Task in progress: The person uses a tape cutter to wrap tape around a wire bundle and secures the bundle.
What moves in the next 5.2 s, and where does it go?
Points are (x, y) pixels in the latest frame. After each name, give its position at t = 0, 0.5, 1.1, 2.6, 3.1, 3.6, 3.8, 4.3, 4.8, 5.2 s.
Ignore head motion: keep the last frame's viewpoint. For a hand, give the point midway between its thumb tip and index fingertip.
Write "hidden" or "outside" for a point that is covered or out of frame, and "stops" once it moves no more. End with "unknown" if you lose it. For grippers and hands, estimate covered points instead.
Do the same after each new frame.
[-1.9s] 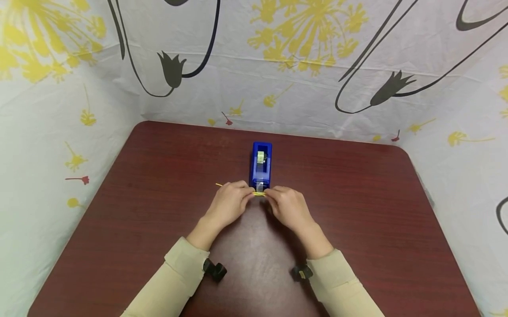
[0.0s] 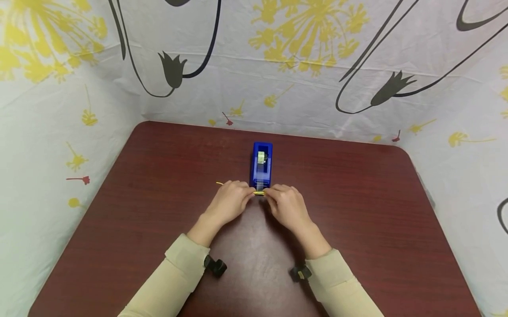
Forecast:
left hand: (259, 194) (259, 193) (257, 193) (258, 190) (258, 191) (259, 189) (262, 185) stops

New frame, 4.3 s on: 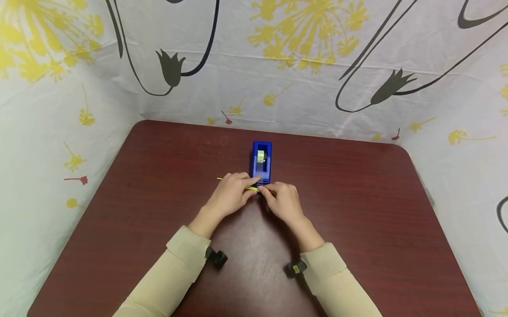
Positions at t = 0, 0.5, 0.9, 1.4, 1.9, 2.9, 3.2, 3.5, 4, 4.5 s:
left hand: (264, 185) (263, 184) (263, 184) (262, 184) (260, 181) (256, 196) stops
right hand: (264, 188) (263, 189) (264, 190) (264, 191) (261, 193) (262, 197) (263, 199) (263, 199) (263, 197) (265, 196)

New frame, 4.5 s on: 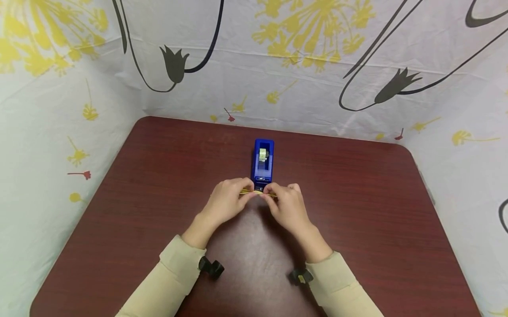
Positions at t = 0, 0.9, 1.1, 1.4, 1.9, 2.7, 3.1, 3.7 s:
left hand: (259, 193) (261, 192) (261, 191) (260, 192) (261, 193) (258, 196) (254, 202) (254, 204)
right hand: (268, 194) (265, 193) (265, 193) (264, 193) (264, 194) (266, 197) (267, 203) (269, 205)

